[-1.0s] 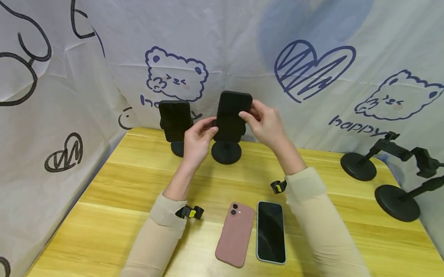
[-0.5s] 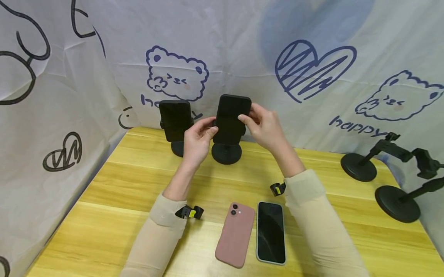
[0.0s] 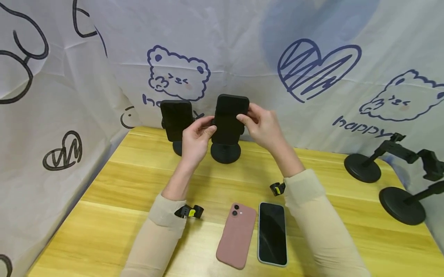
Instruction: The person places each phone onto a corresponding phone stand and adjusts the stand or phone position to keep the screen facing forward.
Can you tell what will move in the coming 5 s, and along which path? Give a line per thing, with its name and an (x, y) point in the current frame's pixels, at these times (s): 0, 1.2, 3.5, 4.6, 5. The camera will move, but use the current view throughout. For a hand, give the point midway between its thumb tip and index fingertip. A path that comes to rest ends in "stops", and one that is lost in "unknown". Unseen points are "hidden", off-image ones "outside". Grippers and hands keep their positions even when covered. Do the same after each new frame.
black phone stand with round base: (377, 157) (377, 157) hidden (372, 159) (356, 160)
right hand: (235, 115) (249, 120) unknown

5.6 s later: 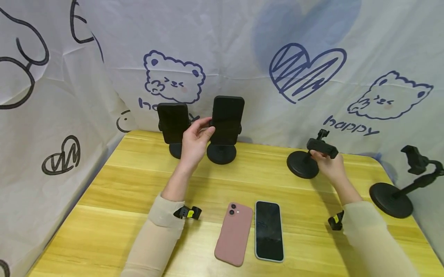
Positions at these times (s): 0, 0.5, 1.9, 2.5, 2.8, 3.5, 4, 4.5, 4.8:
black phone stand with round base: (312, 154) (282, 149) (258, 146) (262, 144) stops
left hand: (213, 124) (212, 124) (219, 126) (256, 135) stops
right hand: (305, 150) (276, 144) (255, 142) (255, 140) (255, 139) (272, 141) (273, 146) (250, 182) (239, 206)

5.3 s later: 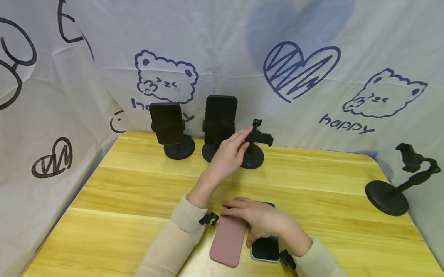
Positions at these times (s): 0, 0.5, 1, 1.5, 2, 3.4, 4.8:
phone in pink case: (229, 235) (229, 235) (229, 234) (229, 236) (229, 235) (268, 162) (257, 144)
left hand: (248, 136) (248, 136) (248, 136) (248, 136) (248, 136) (240, 134) (245, 149)
right hand: (232, 224) (228, 230) (228, 228) (228, 229) (227, 227) (265, 161) (258, 144)

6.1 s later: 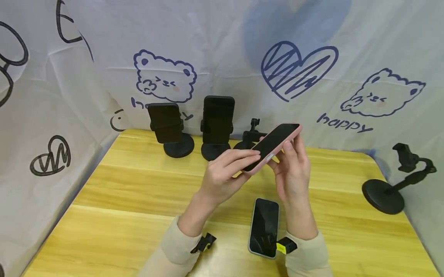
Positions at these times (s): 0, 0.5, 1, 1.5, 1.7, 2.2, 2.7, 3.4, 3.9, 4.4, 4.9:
phone in pink case: (272, 148) (270, 148) (270, 148) (264, 144) (260, 140) (266, 141) (290, 135) (303, 134) (292, 114) (273, 106) (270, 112)
left hand: (254, 162) (254, 154) (251, 157) (249, 156) (246, 152) (249, 151) (244, 134) stops
right hand: (282, 132) (283, 134) (282, 135) (274, 139) (267, 141) (262, 145) (287, 139) (299, 136) (290, 116) (272, 108) (268, 111)

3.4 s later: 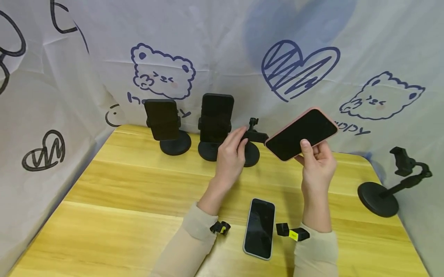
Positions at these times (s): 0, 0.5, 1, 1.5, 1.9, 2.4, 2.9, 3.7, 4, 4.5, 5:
phone in pink case: (302, 135) (292, 114) (272, 105) (269, 112) (269, 112) (269, 112) (267, 112) (259, 116) (259, 116) (258, 116) (260, 119)
right hand: (298, 137) (289, 116) (272, 108) (268, 111) (265, 113) (264, 113) (262, 114) (255, 117) (256, 116) (262, 100) (265, 105)

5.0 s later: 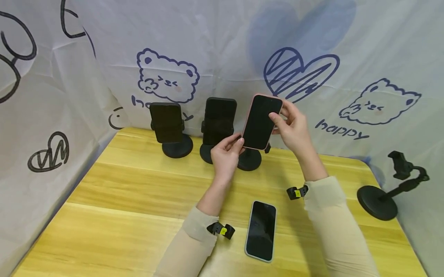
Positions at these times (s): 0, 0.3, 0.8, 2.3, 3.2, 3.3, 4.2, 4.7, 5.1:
phone in pink case: (262, 122) (261, 123) (260, 126) (256, 139) stops
right hand: (266, 109) (265, 111) (264, 112) (260, 125) (262, 126) (264, 127) (337, 156) (383, 185) (391, 191)

